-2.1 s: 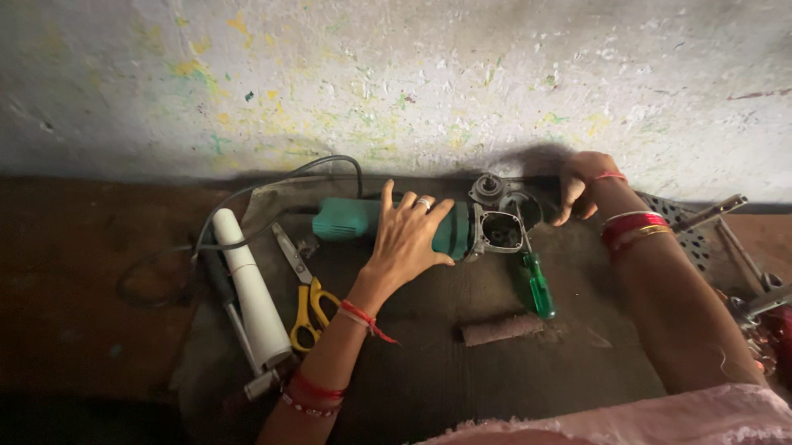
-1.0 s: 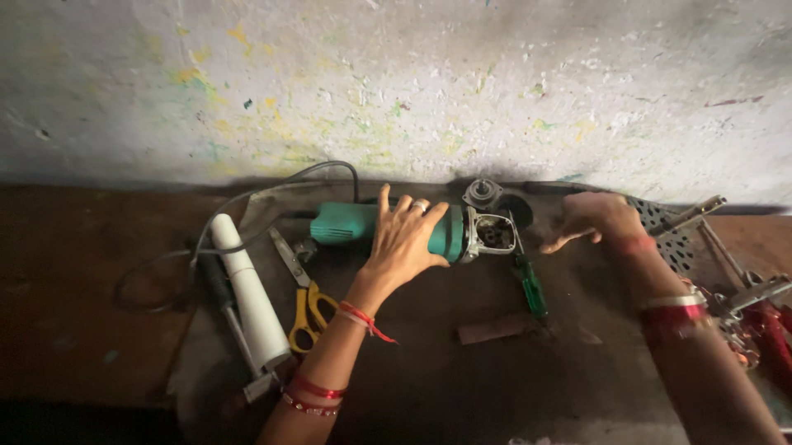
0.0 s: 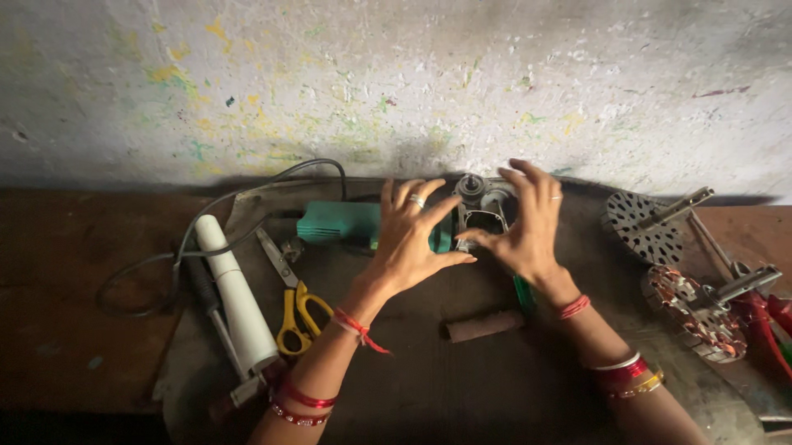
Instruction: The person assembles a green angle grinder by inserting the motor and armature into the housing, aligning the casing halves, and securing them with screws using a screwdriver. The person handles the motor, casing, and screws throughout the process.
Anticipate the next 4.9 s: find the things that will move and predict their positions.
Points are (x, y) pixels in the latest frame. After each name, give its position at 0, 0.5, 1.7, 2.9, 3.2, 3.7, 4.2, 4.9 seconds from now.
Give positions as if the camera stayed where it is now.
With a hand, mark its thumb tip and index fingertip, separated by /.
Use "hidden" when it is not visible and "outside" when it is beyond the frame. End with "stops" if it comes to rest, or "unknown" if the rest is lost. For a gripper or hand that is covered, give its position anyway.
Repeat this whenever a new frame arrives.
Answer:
left hand: (471, 259)/(456, 201) (474, 261)/(474, 243) (455, 240)/(463, 188) (436, 200)/(385, 208) (441, 189)/(400, 177) (440, 267)/(433, 183) (443, 265)/(437, 195) (450, 257)/(437, 188)
right hand: (458, 234)/(505, 169) (445, 251)/(478, 167) (503, 212)/(521, 163) (534, 179)/(529, 174) (495, 234)/(501, 181) (486, 263)/(485, 176) (482, 263)/(478, 201) (474, 247)/(483, 185)

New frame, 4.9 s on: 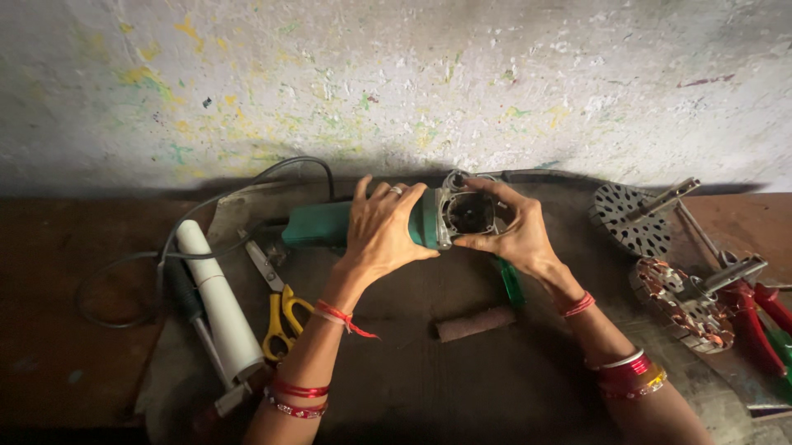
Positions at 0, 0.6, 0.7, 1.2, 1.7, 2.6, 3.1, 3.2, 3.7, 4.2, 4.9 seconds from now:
silver metal gear housing: (468, 215) (465, 215) (465, 216) (463, 219) (463, 219) (475, 214) (496, 224) (478, 239) (453, 269) stops
black plastic baffle ring: (490, 193) (490, 193) (490, 193) (490, 193) (490, 193) (490, 193) (490, 193) (490, 193) (490, 193) (499, 191) (527, 168)
left hand: (436, 255)/(421, 185) (433, 248)/(421, 183) (434, 248)/(419, 183) (429, 248)/(423, 185) (428, 250)/(424, 186) (420, 249)/(417, 186) (417, 249)/(413, 185) (414, 251)/(412, 187) (413, 250)/(416, 187) (414, 252)/(412, 182) (466, 285)/(445, 226)
right hand: (459, 244)/(467, 181) (462, 256)/(466, 176) (462, 253)/(465, 183) (462, 253)/(466, 189) (459, 252)/(466, 191) (480, 246)/(478, 185) (508, 243)/(498, 184) (496, 258)/(483, 199) (527, 192)/(531, 182) (477, 205)/(496, 159) (503, 186)/(538, 153)

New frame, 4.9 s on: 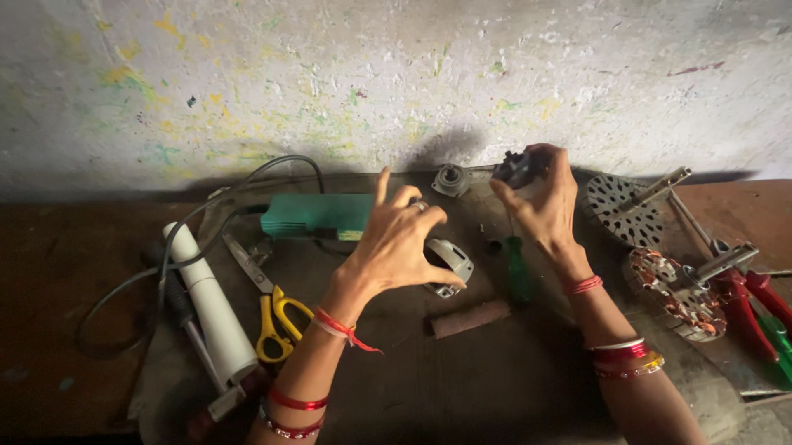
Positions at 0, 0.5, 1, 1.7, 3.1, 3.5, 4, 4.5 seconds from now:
silver metal gear housing: (449, 265) (447, 263) (432, 197) (419, 185) (422, 196) (414, 194) (420, 202) (419, 201)
black plastic baffle ring: (522, 168) (507, 172) (495, 179) (486, 185) (455, 200) (445, 193) (450, 205) (453, 201)
left hand: (461, 285)/(438, 225) (463, 277)/(440, 239) (424, 196)/(398, 170) (384, 174)/(387, 184) (406, 189)/(412, 194) (383, 175)/(397, 195) (394, 179)/(409, 201) (393, 183)/(411, 191)
right hand: (496, 182)/(531, 148) (489, 184)/(524, 153) (522, 169)/(512, 158) (499, 199)/(499, 154) (442, 248)/(473, 169) (437, 247)/(476, 162) (436, 238)/(473, 172) (441, 239)/(470, 172)

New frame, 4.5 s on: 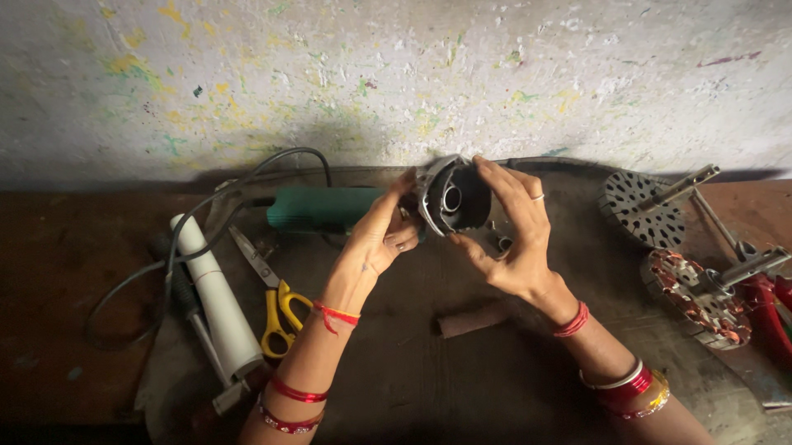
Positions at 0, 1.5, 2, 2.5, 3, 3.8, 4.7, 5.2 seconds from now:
green angle grinder body: (345, 210) (345, 210) (353, 211) (352, 211) (369, 208) (383, 212) stops
silver metal gear housing: (429, 197) (473, 248) (467, 252) stops
black plastic baffle ring: (464, 198) (543, 161) (539, 160) (514, 171) (503, 171) (474, 193) (471, 199) (471, 203)
left hand: (404, 178)/(422, 186) (487, 277)/(470, 214) (405, 252)/(403, 178) (412, 243)/(406, 182) (435, 223)/(411, 170) (446, 230)/(432, 173) (452, 231)/(433, 177) (452, 235)/(434, 177)
right hand: (451, 236)/(483, 167) (581, 157)/(540, 150) (573, 156)/(523, 157) (544, 172)/(522, 170) (505, 194)/(501, 150) (465, 218)/(482, 171) (463, 227)/(478, 171) (459, 240)/(469, 170)

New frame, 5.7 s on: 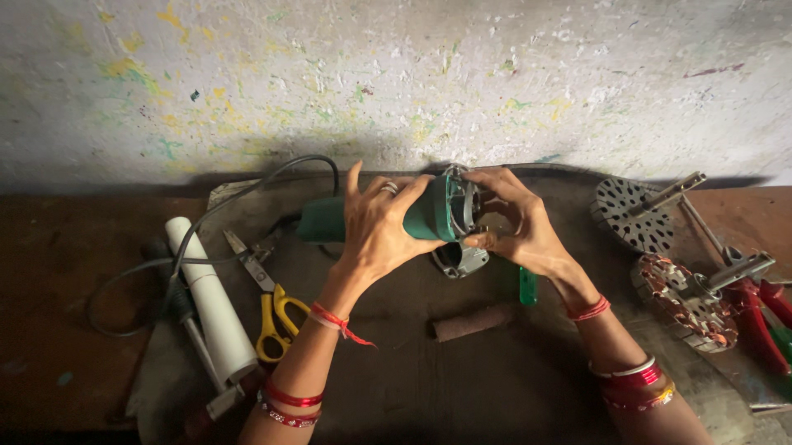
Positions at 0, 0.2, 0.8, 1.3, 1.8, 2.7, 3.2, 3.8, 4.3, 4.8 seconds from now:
black plastic baffle ring: (464, 205) (464, 203) (465, 199) (465, 202) (465, 204) (460, 207) (502, 191) (477, 199) (465, 208) (501, 189)
left hand: (445, 240)/(427, 179) (446, 239)/(426, 177) (435, 240)/(427, 169) (426, 235)/(425, 179) stops
right hand: (463, 247)/(462, 178) (476, 239)/(466, 175) (465, 232)/(472, 176) (474, 222)/(470, 179) (459, 245)/(463, 165) (451, 250)/(455, 179) (495, 213)/(517, 165) (479, 236)/(489, 158) (469, 241)/(466, 177) (497, 216)/(525, 165)

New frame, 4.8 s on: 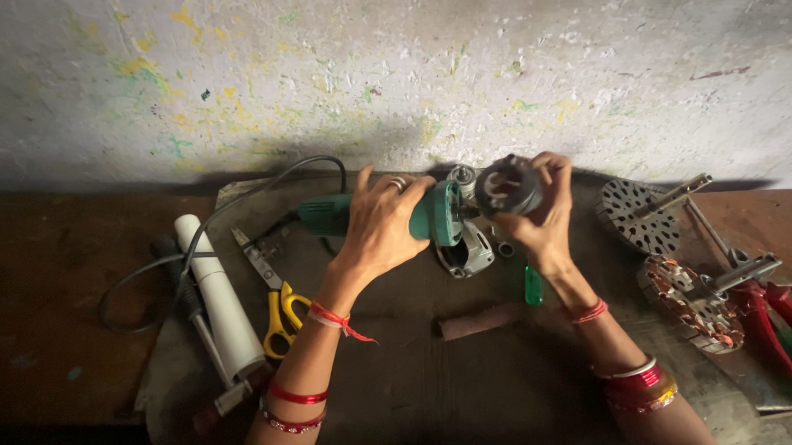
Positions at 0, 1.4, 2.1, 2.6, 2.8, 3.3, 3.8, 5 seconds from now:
black plastic baffle ring: (507, 189) (467, 210) stops
right hand: (503, 217)/(531, 166) (454, 247)/(469, 183) (469, 243)/(472, 177) (460, 248)/(467, 180) (461, 251)/(465, 180) (481, 236)/(471, 175) (466, 247)/(463, 175) (457, 246)/(465, 177)

